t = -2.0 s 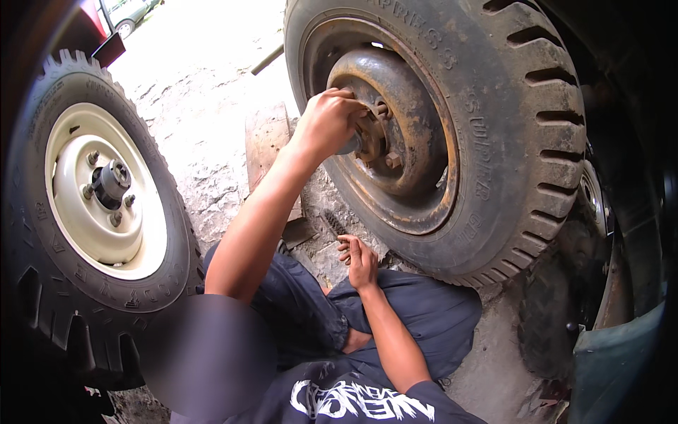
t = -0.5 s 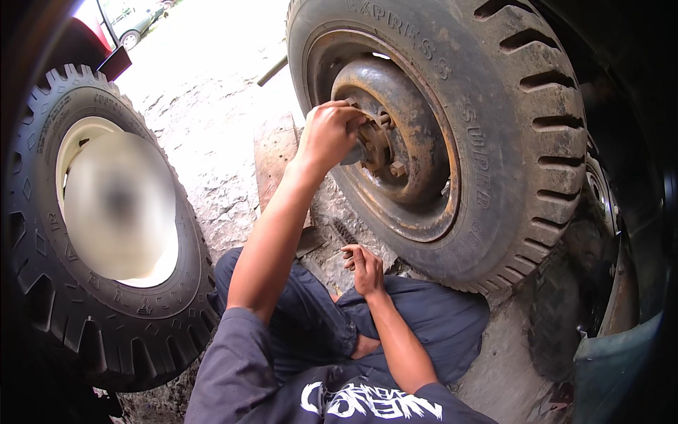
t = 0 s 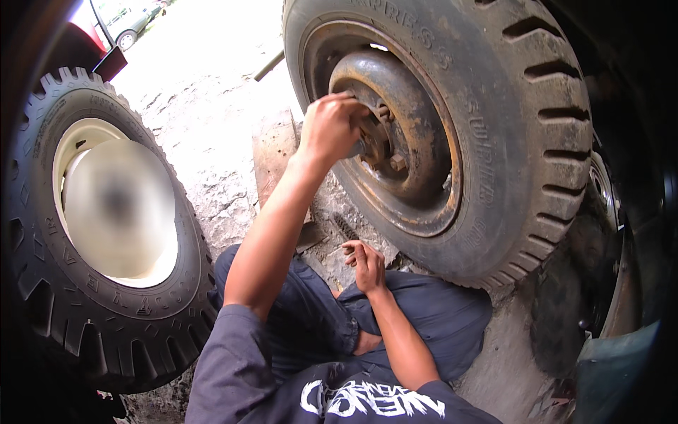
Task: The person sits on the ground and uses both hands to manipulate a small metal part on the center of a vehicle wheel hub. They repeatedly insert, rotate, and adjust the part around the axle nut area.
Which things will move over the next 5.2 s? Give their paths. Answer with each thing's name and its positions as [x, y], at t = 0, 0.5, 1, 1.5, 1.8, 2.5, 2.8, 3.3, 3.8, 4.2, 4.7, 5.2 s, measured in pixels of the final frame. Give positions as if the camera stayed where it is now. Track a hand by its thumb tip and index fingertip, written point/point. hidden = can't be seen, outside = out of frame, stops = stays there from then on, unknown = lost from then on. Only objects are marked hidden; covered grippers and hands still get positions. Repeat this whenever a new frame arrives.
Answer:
small folded piece of reddish-brown sandpaper: [363, 110] [365, 111] [374, 121] [366, 112] [367, 112] [369, 110] [367, 107] hidden hidden hidden hidden [335, 126]
left hand: [358, 118]/[366, 113] [355, 112]/[366, 107] [364, 122]/[374, 117] [354, 124]/[365, 115] [358, 116]/[368, 110] [366, 118]/[374, 112] [363, 109]/[369, 104] [353, 108]/[363, 100] [356, 112]/[366, 107] [354, 110]/[362, 107] [356, 113]/[366, 108] [336, 130]/[337, 124]

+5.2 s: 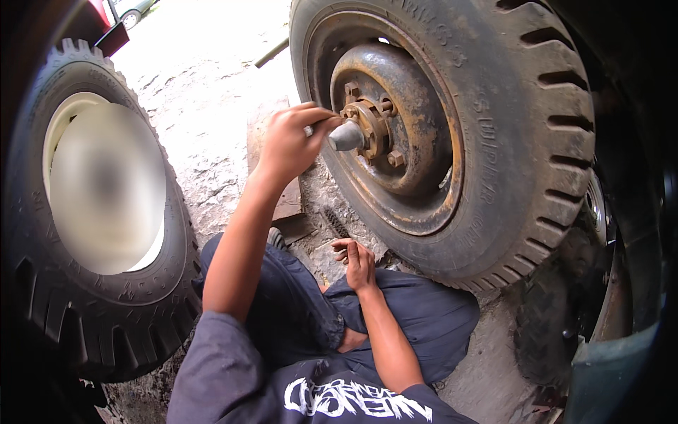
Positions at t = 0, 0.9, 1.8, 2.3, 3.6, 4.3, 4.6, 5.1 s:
small folded piece of reddish-brown sandpaper: [335, 118] [315, 142] [363, 107] [362, 108] [364, 107] [360, 106] [365, 108] [362, 102]
left hand: [335, 121]/[337, 115] [316, 146]/[312, 138] [354, 111]/[363, 102] [355, 115]/[363, 107] [353, 108]/[365, 101] [351, 108]/[359, 100] [353, 107]/[364, 100] [356, 109]/[365, 100]
right hand: [352, 239]/[335, 245] [345, 238]/[331, 245] [337, 243]/[328, 249] [334, 245]/[327, 249] [335, 245]/[335, 259] [335, 247]/[335, 261] stops

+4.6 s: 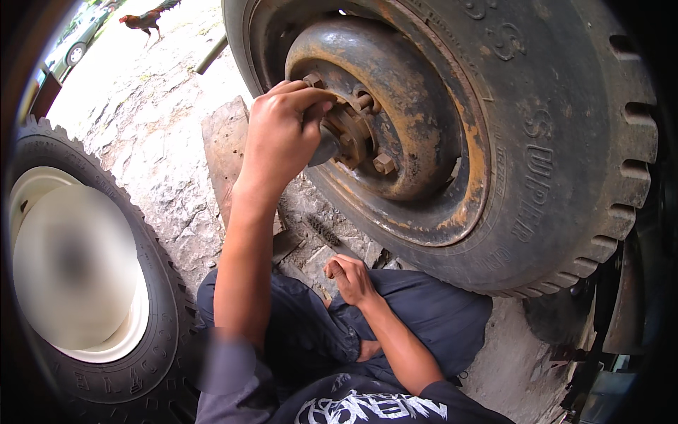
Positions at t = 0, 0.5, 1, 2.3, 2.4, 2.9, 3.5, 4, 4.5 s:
small folded piece of reddish-brown sandpaper: [331, 101] [325, 94] [322, 96] [330, 96] [328, 99] [349, 107] [362, 128] [351, 122] [351, 115]
left hand: [315, 103]/[327, 91] [319, 104]/[329, 91] [309, 101]/[322, 87] [318, 103]/[330, 90] [317, 107]/[331, 94] [346, 124]/[354, 107] [358, 151]/[368, 135] [358, 125]/[347, 110] [356, 120]/[347, 109]

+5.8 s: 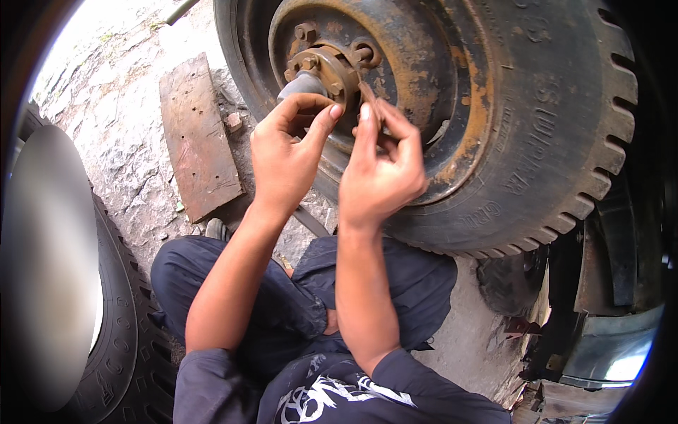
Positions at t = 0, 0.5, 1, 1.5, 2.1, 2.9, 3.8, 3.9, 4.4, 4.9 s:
small folded piece of reddish-brown sandpaper: [367, 95] [345, 87] [339, 80] [338, 79] [330, 74] [335, 75] [340, 93] [334, 72] [352, 124] [365, 216]
left hand: [334, 110]/[331, 105] [315, 97]/[313, 97] [311, 96]/[307, 95] [303, 90]/[300, 89] [297, 80]/[295, 83] [297, 87]/[295, 86] [300, 96]/[298, 97] [299, 91]/[297, 92] [342, 127]/[343, 121] [352, 210]/[354, 206]
right hand: [365, 108]/[378, 108] [350, 101]/[358, 75] [337, 95]/[351, 66] [336, 92]/[347, 66] [332, 89]/[338, 62] [336, 89]/[337, 65] [336, 110]/[335, 93] [336, 93]/[335, 72] [360, 145]/[364, 117] [401, 242]/[410, 219]

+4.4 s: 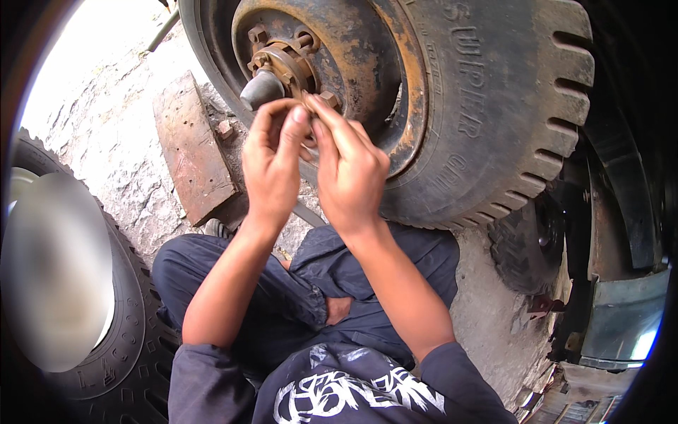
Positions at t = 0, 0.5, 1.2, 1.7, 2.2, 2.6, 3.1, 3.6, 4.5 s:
small folded piece of reddish-brown sandpaper: [307, 106] [345, 197] [316, 69] [283, 60] [290, 73] [290, 57] [293, 66] [291, 66] [281, 105]
left hand: [297, 110]/[303, 106] [330, 192]/[334, 188] [273, 57]/[280, 65] [243, 70]/[243, 62] [254, 70]/[253, 63] [266, 77]/[259, 66] [269, 84]/[261, 70] [272, 88]/[257, 68] [283, 94]/[275, 80]
right hand: [316, 124]/[316, 96] [382, 218]/[386, 192] [318, 90]/[326, 65] [287, 82]/[290, 63] [291, 82]/[290, 65] [297, 76]/[295, 61] [301, 79]/[300, 65] [300, 80]/[298, 63] [343, 205]/[337, 192]

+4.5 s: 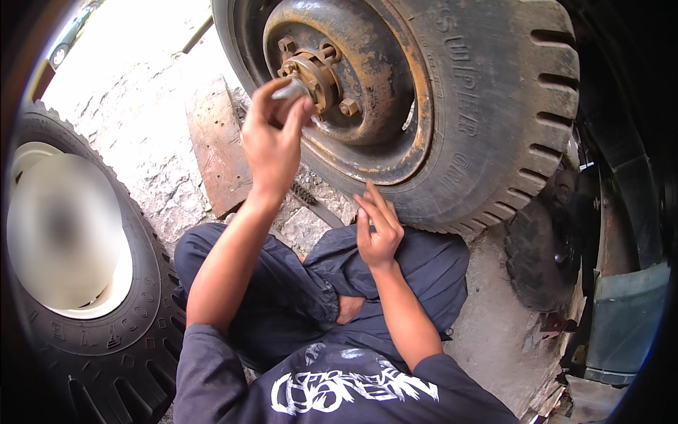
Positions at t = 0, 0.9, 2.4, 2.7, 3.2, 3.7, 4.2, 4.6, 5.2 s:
small folded piece of reddish-brown sandpaper: [306, 109] [299, 66] [309, 78] [309, 72] [309, 79] [319, 82] [312, 81] [309, 79] [289, 82]
left hand: [308, 99]/[301, 86] [316, 65]/[301, 65] [320, 74]/[310, 65] [322, 71]/[303, 60] [327, 72]/[296, 51] [331, 81]/[296, 49] [327, 73]/[298, 51] [325, 70]/[291, 51] [300, 73]/[286, 70]
right hand: [360, 207]/[355, 194] [350, 209]/[342, 197] [346, 212]/[339, 198] [351, 147]/[342, 119] [356, 70]/[349, 43] [360, 74]/[354, 47] [363, 77]/[354, 50] [361, 78]/[352, 50] [360, 80]/[349, 53]

